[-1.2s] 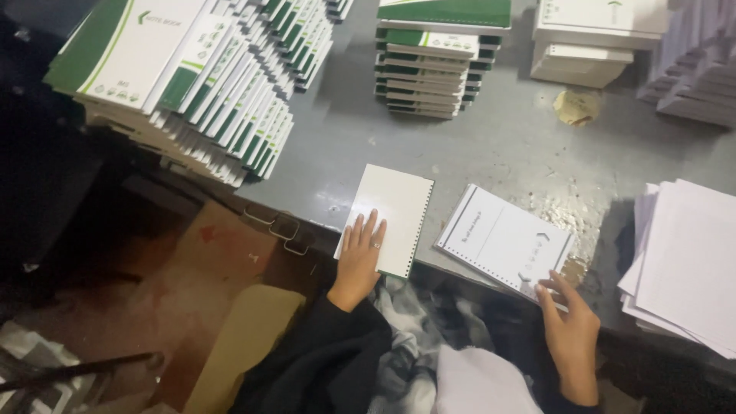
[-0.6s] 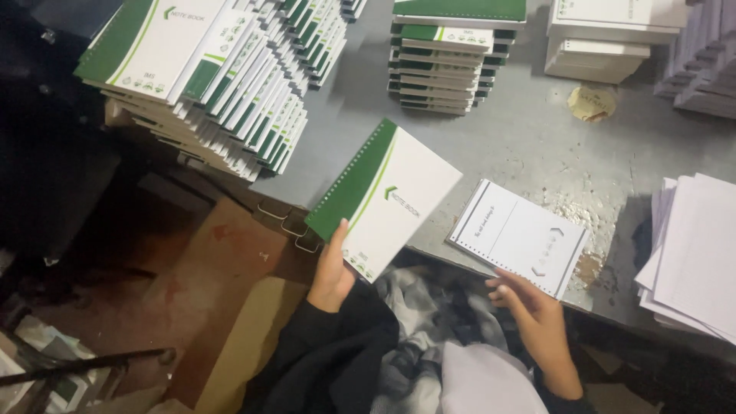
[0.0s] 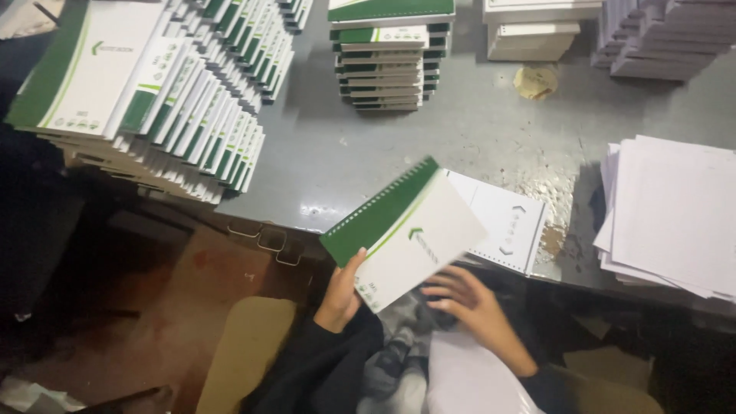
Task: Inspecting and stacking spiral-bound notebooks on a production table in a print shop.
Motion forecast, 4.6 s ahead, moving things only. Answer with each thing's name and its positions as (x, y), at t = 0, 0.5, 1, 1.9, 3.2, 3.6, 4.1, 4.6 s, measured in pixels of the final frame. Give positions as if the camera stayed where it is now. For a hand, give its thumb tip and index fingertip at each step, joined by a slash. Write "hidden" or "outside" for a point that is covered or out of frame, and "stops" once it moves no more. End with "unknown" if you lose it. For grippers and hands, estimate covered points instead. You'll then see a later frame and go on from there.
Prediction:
green and white notebook cover: (405, 235) (453, 237) (445, 250) (489, 218) (483, 225) (469, 266) (469, 260) (466, 229)
left hand: (364, 252)/(374, 251) (321, 256)/(379, 231) (391, 233)/(390, 217) (447, 204)/(432, 183) (420, 224)/(422, 216) (401, 267)/(392, 250) (406, 258)/(407, 245) (403, 229)/(406, 211)
right hand: (439, 304)/(441, 271) (482, 293)/(483, 259) (497, 275)/(509, 259) (524, 241)/(548, 233) (534, 264)/(546, 251) (518, 306)/(535, 289) (516, 292)/(529, 274) (508, 251)/(519, 248)

